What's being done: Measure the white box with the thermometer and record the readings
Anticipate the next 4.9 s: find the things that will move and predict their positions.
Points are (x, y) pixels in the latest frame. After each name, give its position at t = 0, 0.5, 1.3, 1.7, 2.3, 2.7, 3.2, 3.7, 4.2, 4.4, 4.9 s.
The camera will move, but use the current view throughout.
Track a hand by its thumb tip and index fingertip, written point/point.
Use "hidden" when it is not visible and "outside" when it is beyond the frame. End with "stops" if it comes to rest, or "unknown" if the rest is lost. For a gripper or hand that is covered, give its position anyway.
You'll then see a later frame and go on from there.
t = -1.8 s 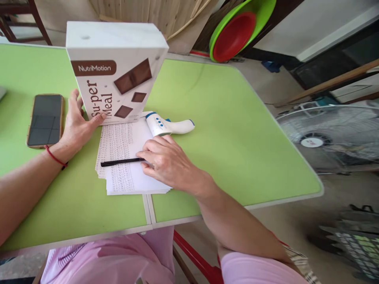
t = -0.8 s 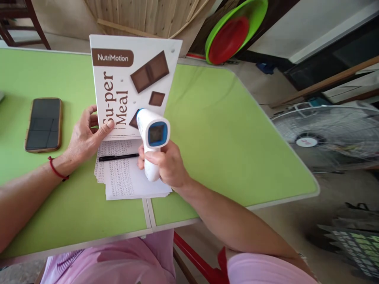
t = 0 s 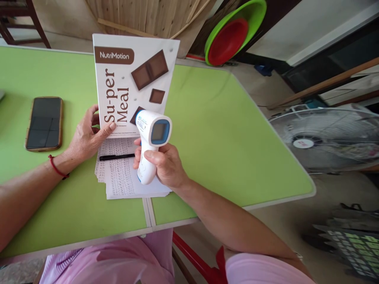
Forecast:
white NutriMotion Super Meal box: (134, 83) (134, 83) (133, 84) (123, 78) (122, 74) (123, 70) stops
white and blue infrared thermometer: (151, 140) (151, 142) (156, 139) (163, 131) (170, 124) stops
black pen: (120, 156) (120, 156) (120, 156) (120, 156) (129, 150) (163, 126) (171, 134) (174, 136) (174, 136) (171, 136) (169, 139)
left hand: (119, 125)/(110, 113) (119, 125)/(110, 112) (115, 124)/(102, 106) (110, 121)/(87, 99) (113, 123)/(94, 91) (111, 143)/(93, 97) (114, 143)/(94, 105) (118, 144)/(96, 108) (121, 150)/(95, 112) stops
right hand: (141, 153)/(135, 148) (141, 152)/(136, 150) (149, 149)/(148, 149) (162, 142)/(161, 128) (148, 148)/(141, 143) (149, 144)/(150, 142) (143, 140)/(141, 137) (143, 141)/(141, 139) (140, 144)/(141, 146) (139, 143)/(139, 147) (137, 146)/(138, 148)

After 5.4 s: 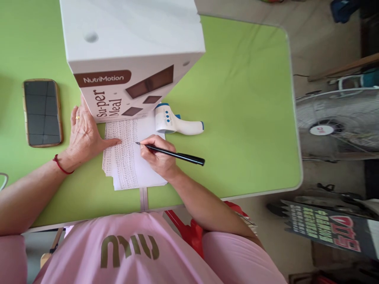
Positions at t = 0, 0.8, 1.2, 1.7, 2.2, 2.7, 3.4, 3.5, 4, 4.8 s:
white NutriMotion Super Meal box: (130, 62) (130, 62) (130, 62) (130, 62) (130, 62) (128, 66) (120, 72) (122, 70) (134, 77) (135, 79)
white and blue infrared thermometer: (176, 123) (176, 123) (176, 123) (176, 123) (176, 123) (176, 123) (181, 113) (197, 120) (152, 138) (149, 141)
black pen: (171, 152) (172, 153) (177, 152) (177, 152) (174, 152) (153, 174) (124, 179) stops
left hand: (119, 145)/(95, 103) (119, 145)/(95, 103) (118, 144)/(95, 103) (119, 145)/(96, 102) (119, 145)/(96, 102) (116, 124)/(90, 85) (103, 114)/(85, 89) (105, 115)/(85, 89) (110, 124)/(95, 87) (115, 124)/(103, 97)
right hand: (141, 146)/(142, 148) (142, 145)/(143, 148) (145, 145)/(145, 148) (145, 145)/(146, 149) (143, 145)/(144, 148) (152, 149)/(143, 151) (171, 130)/(180, 115) (171, 139)/(178, 128) (142, 157)/(142, 150) (139, 160)/(138, 150)

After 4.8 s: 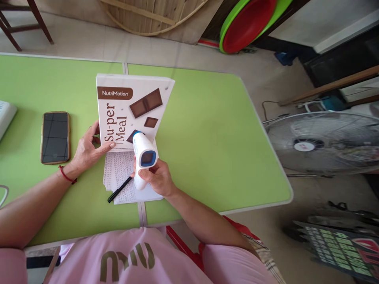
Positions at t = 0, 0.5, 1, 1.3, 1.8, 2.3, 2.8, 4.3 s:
white NutriMotion Super Meal box: (131, 113) (131, 113) (131, 113) (119, 100) (117, 102) stops
white and blue infrared thermometer: (144, 157) (143, 157) (143, 158) (162, 148) (158, 140) (163, 141) stops
black pen: (121, 188) (121, 188) (121, 188) (121, 188) (121, 188) (123, 184) (165, 169) (161, 171)
left hand: (117, 144)/(108, 124) (118, 145)/(108, 124) (115, 144)/(108, 124) (106, 138)/(93, 114) (107, 136)/(92, 112) (121, 160)/(120, 157) (126, 173)/(129, 165) (128, 176)/(130, 165)
right hand: (136, 173)/(136, 166) (136, 174)/(136, 165) (137, 175)/(136, 167) (152, 161)/(156, 142) (164, 149)/(160, 133) (137, 172)/(130, 172) (143, 167)/(144, 166) (139, 164)/(145, 169)

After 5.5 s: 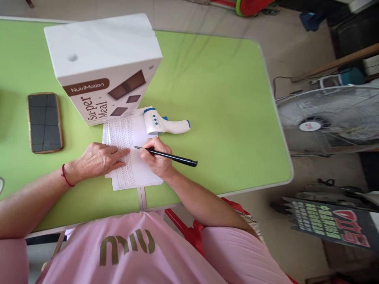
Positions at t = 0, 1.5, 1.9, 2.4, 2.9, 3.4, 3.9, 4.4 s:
white NutriMotion Super Meal box: (106, 73) (106, 73) (106, 73) (103, 71) (107, 74) (123, 88) (124, 90) (120, 86)
white and blue infrared thermometer: (164, 124) (164, 124) (164, 124) (157, 120) (160, 146) (143, 143) stops
black pen: (166, 155) (168, 161) (131, 162) (120, 160) stops
left hand: (125, 163)/(127, 151) (125, 161)/(125, 149) (113, 139)/(105, 142) (102, 122)/(74, 88) (97, 123)/(95, 108) (107, 128)/(101, 110) (112, 132)/(100, 107) (109, 129)/(98, 106)
right hand: (140, 149)/(146, 154) (144, 148)/(145, 148) (149, 146)/(142, 148) (163, 132)/(163, 114) (147, 165)/(146, 156) (136, 161)/(136, 153) (139, 160)/(136, 158) (139, 158)/(136, 157)

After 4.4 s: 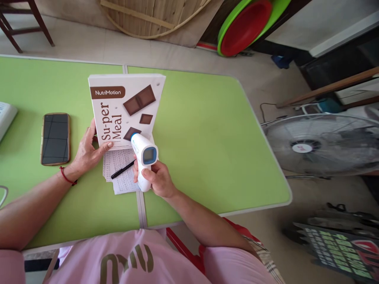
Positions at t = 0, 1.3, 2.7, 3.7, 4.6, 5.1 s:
white NutriMotion Super Meal box: (126, 110) (126, 110) (114, 103) (114, 99) stops
white and blue infrared thermometer: (144, 158) (144, 158) (154, 135) (160, 135) stops
black pen: (124, 168) (124, 168) (124, 168) (183, 139) (160, 159) (159, 156)
stack of handwritten paper sheets: (129, 166) (129, 166) (129, 166) (133, 156) (129, 158) (129, 158)
left hand: (114, 144)/(106, 124) (114, 146)/(100, 118) (105, 136)/(95, 121) (131, 191)/(136, 175) (131, 186)/(132, 178) (131, 189)/(133, 177)
right hand: (140, 172)/(137, 170) (139, 172)/(137, 169) (158, 140)/(159, 132) (156, 151)/(156, 150) (138, 156)/(140, 155) (136, 155)/(138, 158)

